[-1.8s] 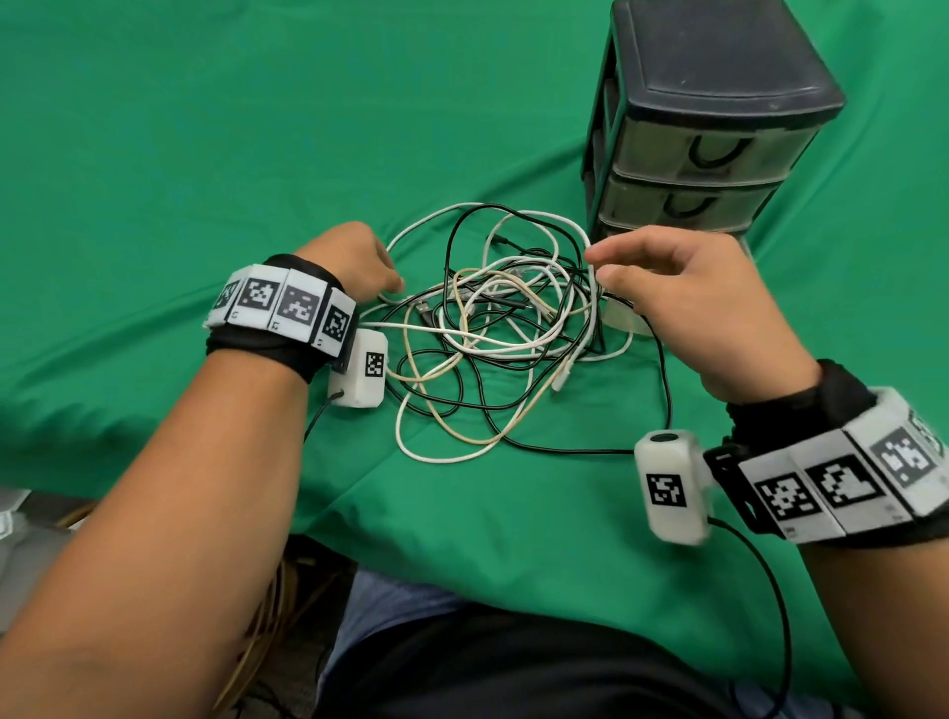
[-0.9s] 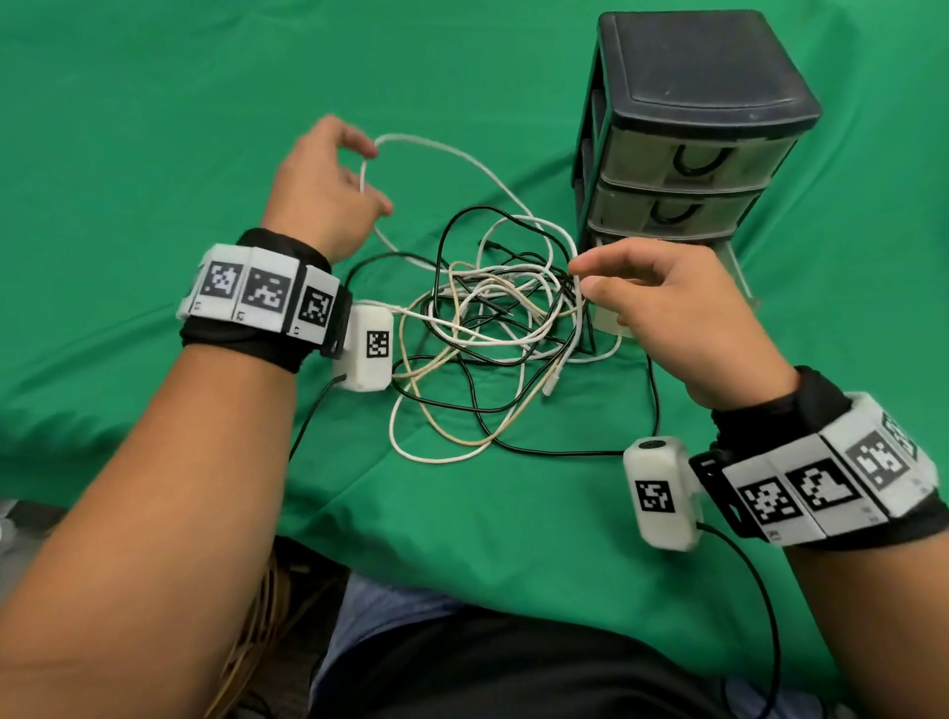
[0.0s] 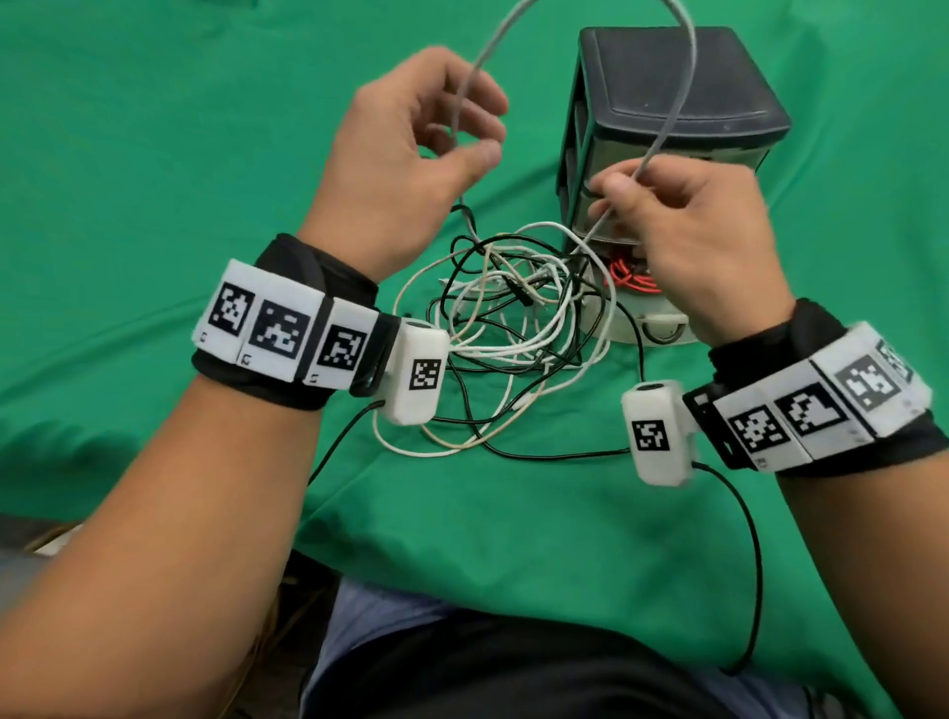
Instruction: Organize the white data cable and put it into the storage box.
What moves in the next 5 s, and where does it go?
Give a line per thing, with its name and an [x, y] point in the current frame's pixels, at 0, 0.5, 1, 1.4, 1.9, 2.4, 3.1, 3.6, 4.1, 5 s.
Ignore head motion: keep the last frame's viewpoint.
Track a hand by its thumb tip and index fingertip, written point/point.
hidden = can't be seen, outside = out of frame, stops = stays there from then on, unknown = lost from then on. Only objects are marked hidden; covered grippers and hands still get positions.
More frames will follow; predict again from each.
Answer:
white data cable: [682, 30] [615, 40] [610, 97] [564, 101] [590, 111] [561, 91] [575, 56] hidden hidden [588, 34]
black USB cable: [504, 311] [504, 311] [504, 311] [504, 311] [504, 311] [524, 313] [509, 307] hidden hidden [541, 307]
left hand: [498, 154]/[501, 109] [459, 266]/[469, 232] [459, 263]/[441, 239] [424, 201]/[423, 241] [496, 182]/[504, 169] [540, 198]/[555, 166] [465, 176]/[481, 156] unknown
right hand: [607, 177]/[591, 185] [722, 61]/[697, 64] [770, 39]/[786, 15] [721, 119]/[708, 93] [649, 148]/[626, 62] [540, 227]/[537, 213] [675, 32]/[702, 94] unknown

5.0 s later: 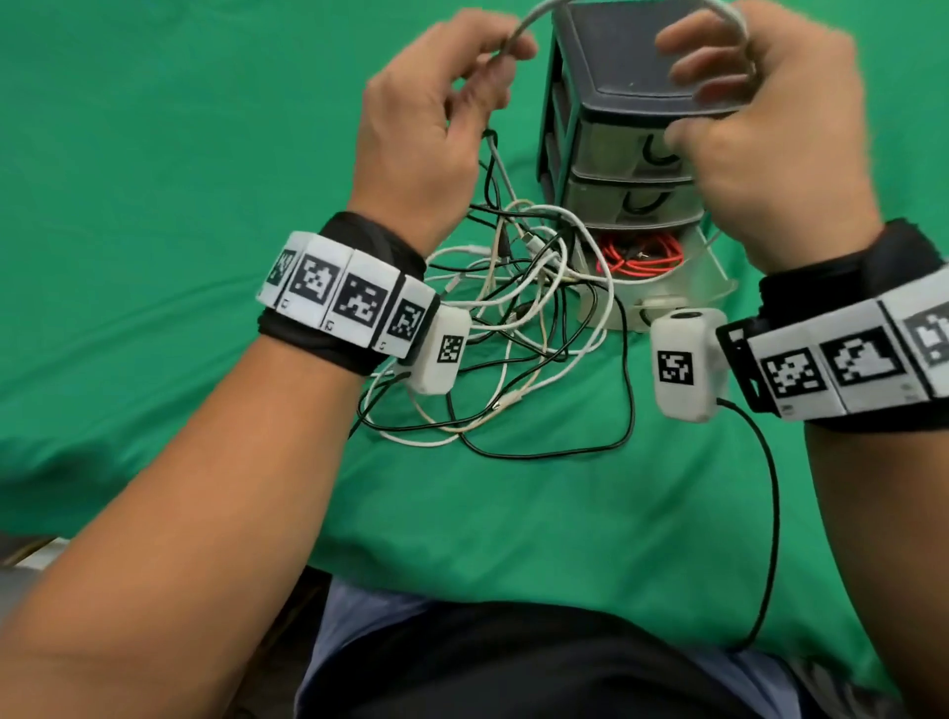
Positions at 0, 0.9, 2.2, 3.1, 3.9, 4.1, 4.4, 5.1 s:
white data cable: [552, 6] [596, 249] [480, 390] [591, 132] [634, 161] [602, 172] [513, 181] [764, 188]
black USB cable: [507, 297] [502, 284] [517, 289] [519, 309] [515, 314] [513, 305] [516, 303] [518, 316]
left hand: [496, 52]/[514, 54] [543, 222]/[535, 226] [502, 196]/[510, 159] [501, 266]/[494, 233] [505, 239]/[499, 240] [488, 216]/[484, 224] [483, 202]/[484, 212] [521, 275]/[517, 237]
right hand: [683, 139]/[655, 49] [576, 122]/[566, 111] [530, 128]/[528, 181] outside [713, 62]/[573, 129] [652, 103]/[545, 149] [542, 189]/[523, 185] outside/[642, 3]

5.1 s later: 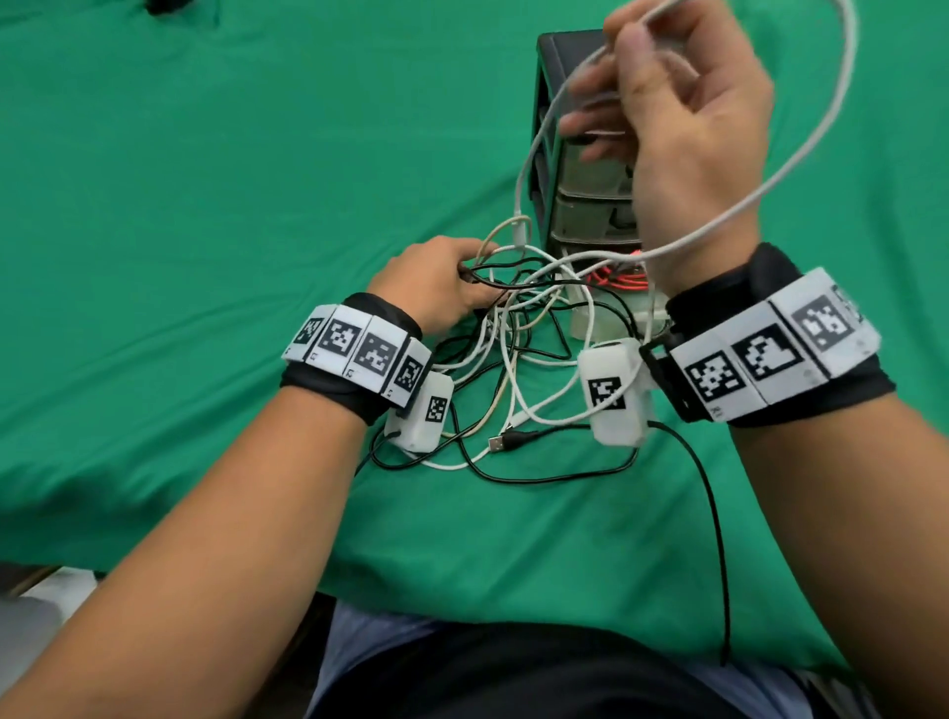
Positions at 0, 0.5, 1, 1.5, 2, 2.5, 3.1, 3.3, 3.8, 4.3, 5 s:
white data cable: [741, 205] [790, 258] [886, 259] [668, 413] [662, 389] [586, 531] [617, 402] [612, 404] [610, 418] [546, 281] [696, 201]
black USB cable: [512, 334] [500, 342] [599, 394] stops
left hand: [515, 291]/[511, 255] [479, 276]/[490, 256] [414, 286]/[474, 182] [511, 202]/[515, 238] [537, 274]/[541, 288] [574, 288]/[557, 318] [657, 205]/[604, 266] [656, 220]/[604, 285] [576, 132]/[638, 159] [504, 74]/[481, 53] [575, 189]/[501, 277]
right hand: [630, 33]/[616, 39] [721, 5]/outside [651, 143]/[603, 97] [642, 266]/[634, 206] [670, 296]/[669, 275] [576, 306]/[553, 275] [610, 241]/[601, 260] [600, 262]/[600, 288] [583, 273]/[556, 287] [559, 310]/[542, 309] [675, 273]/[676, 163]

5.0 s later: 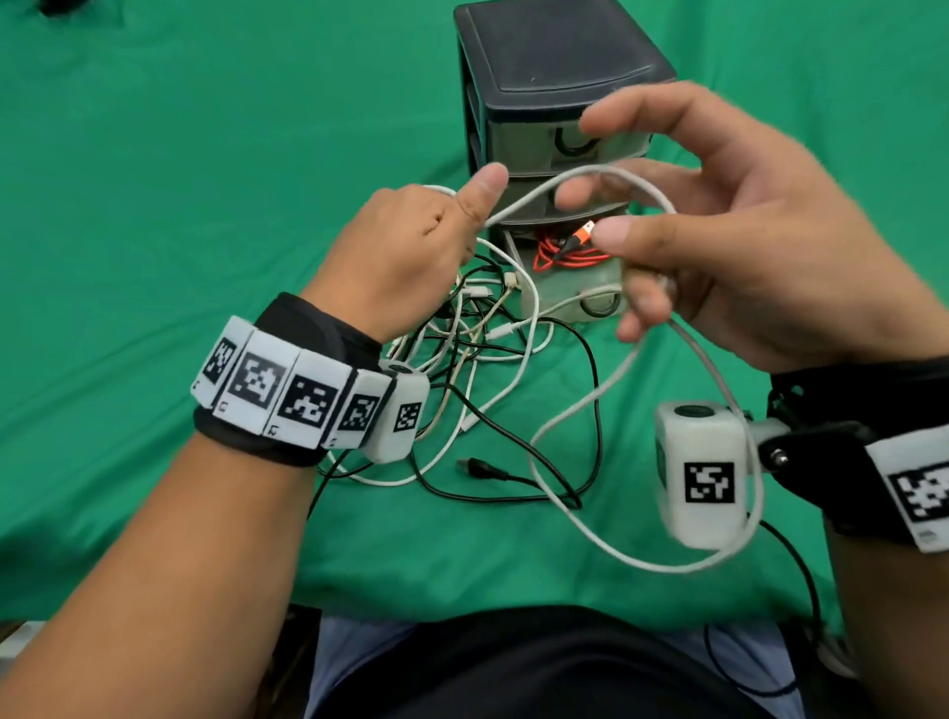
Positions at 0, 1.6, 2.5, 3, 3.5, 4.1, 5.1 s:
white data cable: [615, 172] [489, 300] [543, 76] [564, 132] [540, 147] [542, 140] [561, 102]
black USB cable: [474, 393] [474, 393] [490, 280] [473, 261] [460, 329] [468, 308] [515, 333]
left hand: [495, 170]/[433, 271] [542, 52]/[519, 107] [449, 178]/[407, 203] [389, 204]/[366, 239] [393, 194]/[357, 227] [413, 212]/[376, 242] [457, 182]/[399, 220]
right hand: [598, 251]/[585, 133] [527, 364]/[505, 357] [587, 309]/[578, 279] [759, 105]/[748, 104] [675, 206]/[692, 163] [630, 173]/[625, 165] [569, 236]/[552, 205]

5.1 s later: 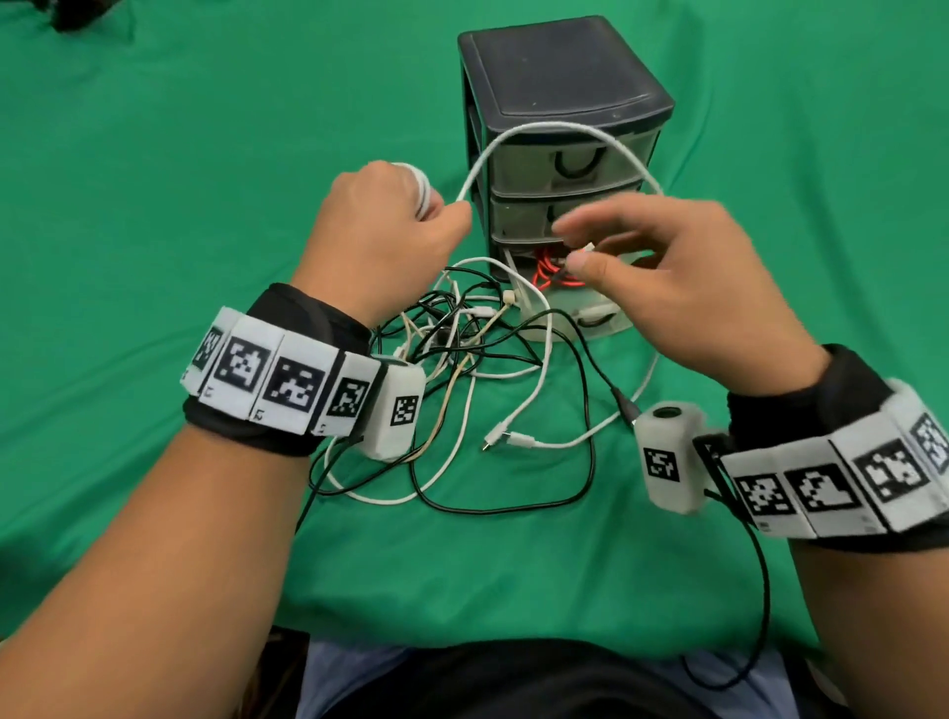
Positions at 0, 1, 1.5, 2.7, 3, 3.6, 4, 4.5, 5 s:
white data cable: [564, 126] [596, 249] [630, 202] [474, 186] [453, 111] [588, 222] [518, 279] [511, 236] [519, 207]
left hand: [459, 201]/[401, 237] [626, 310]/[528, 335] [607, 236]/[557, 349] [466, 76]/[499, 179] [509, 91]/[510, 173] [561, 194]/[496, 308] [558, 208]/[491, 307] [541, 174]/[493, 301] [494, 163]/[464, 285]
right hand: [569, 256]/[553, 225] [654, 180]/[619, 149] [555, 283]/[537, 253] [526, 245]/[510, 267] [499, 309]/[491, 325] [565, 229]/[561, 236] [556, 227]/[525, 245] [553, 205]/[538, 244] [537, 234]/[512, 190]

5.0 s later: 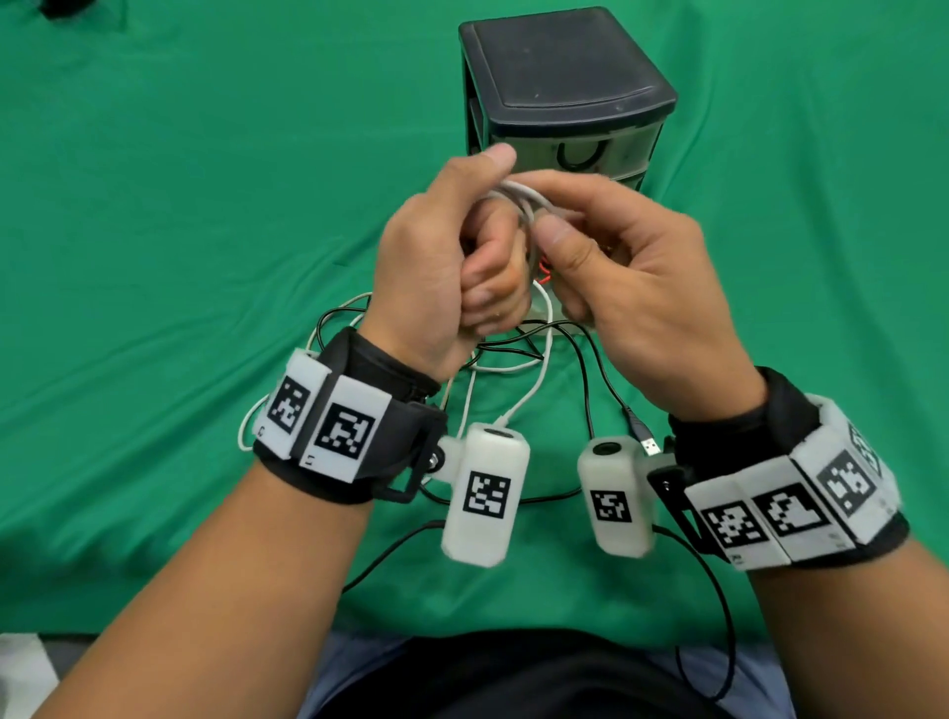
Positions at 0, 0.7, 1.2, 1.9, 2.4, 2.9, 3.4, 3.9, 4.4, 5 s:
white data cable: [522, 200] [463, 155] [521, 272] [566, 244] [565, 239] [556, 243] [550, 242] [555, 261] [555, 272] [541, 241]
left hand: [497, 155]/[467, 278] [543, 171]/[527, 216] [558, 187]/[497, 289] [552, 176]/[516, 279] [500, 183]/[542, 230] [513, 174]/[546, 229] [506, 175]/[538, 225] [514, 198]/[544, 244] [522, 209]/[552, 252] [484, 192]/[528, 224]
right hand: [540, 228]/[514, 183] [518, 287]/[522, 306] [534, 254]/[529, 259] [529, 234]/[554, 224] [583, 202]/[605, 209] [581, 210]/[575, 215] [550, 254]/[553, 221] [557, 290]/[554, 228] [530, 262]/[561, 249] [637, 168]/[645, 202]

